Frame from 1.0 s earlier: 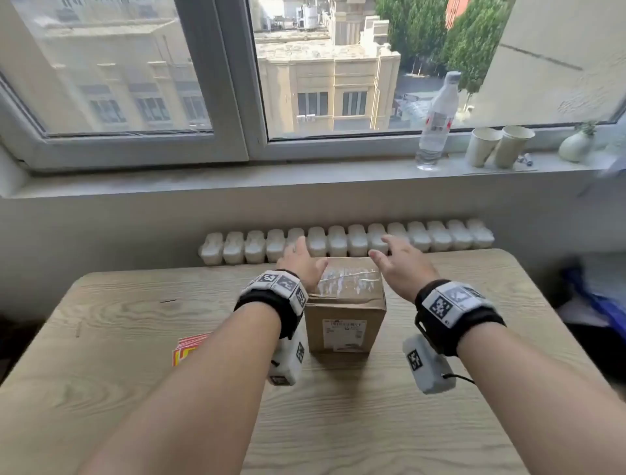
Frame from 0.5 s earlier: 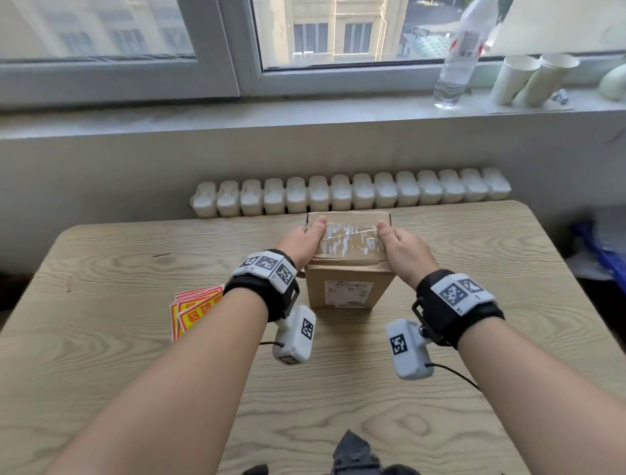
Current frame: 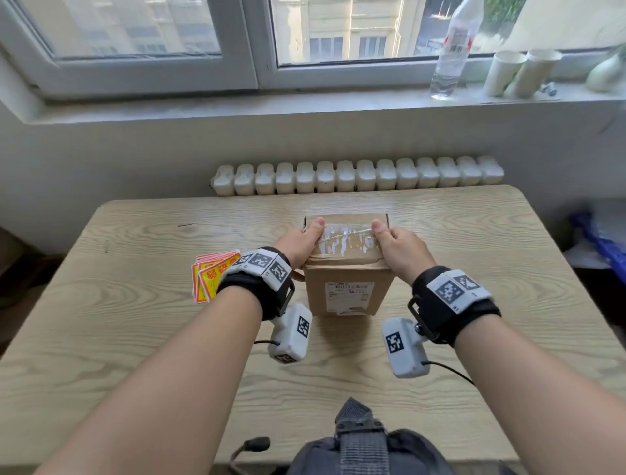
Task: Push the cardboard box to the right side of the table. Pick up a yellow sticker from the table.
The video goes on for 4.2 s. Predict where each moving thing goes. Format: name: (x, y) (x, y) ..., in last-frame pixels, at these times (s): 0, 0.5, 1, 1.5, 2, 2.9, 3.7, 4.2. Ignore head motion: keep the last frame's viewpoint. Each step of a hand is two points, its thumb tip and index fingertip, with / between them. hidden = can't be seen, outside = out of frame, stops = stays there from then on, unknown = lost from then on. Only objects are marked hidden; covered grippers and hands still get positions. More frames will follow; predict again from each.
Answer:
cardboard box: (347, 263) (342, 278) stops
yellow fragile sticker: (218, 275) (218, 275) (218, 275) (223, 279) (221, 282) (208, 275) (202, 268) (195, 273)
left hand: (326, 212)/(325, 248) (290, 244)/(297, 269) (178, 259)/(178, 254) (205, 282)/(208, 264) (206, 276)/(205, 271) (185, 258)/(181, 259) (189, 247)/(184, 247) (202, 248)/(192, 246)
right hand: (374, 220)/(376, 250) (366, 231)/(383, 222) (207, 229)/(216, 214) (232, 296)/(241, 258) (226, 267)/(226, 238) (200, 249)/(202, 251) (204, 249)/(197, 239) (205, 255)/(203, 245)

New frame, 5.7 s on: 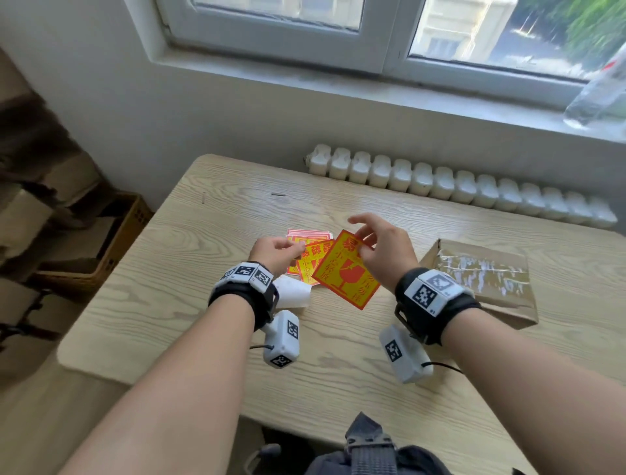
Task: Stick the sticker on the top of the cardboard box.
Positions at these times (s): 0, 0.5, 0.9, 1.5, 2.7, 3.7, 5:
cardboard box: (481, 282) (481, 282) (481, 282) (481, 282) (481, 282) (481, 282) (455, 225)
yellow fragile sticker: (347, 269) (408, 216) (491, 238) (489, 271) (487, 274) (478, 274) (460, 203)
left hand: (307, 247)/(307, 253) (378, 212)/(378, 208) (457, 232)/(451, 220) (465, 261)/(456, 255) (485, 296)/(443, 252) (455, 238)/(452, 241) (438, 184)/(447, 176)
right hand: (361, 242)/(347, 220) (424, 208)/(437, 160) (514, 241)/(544, 233) (522, 278)/(518, 266) (490, 297)/(510, 270) (510, 254)/(505, 248) (492, 196)/(477, 178)

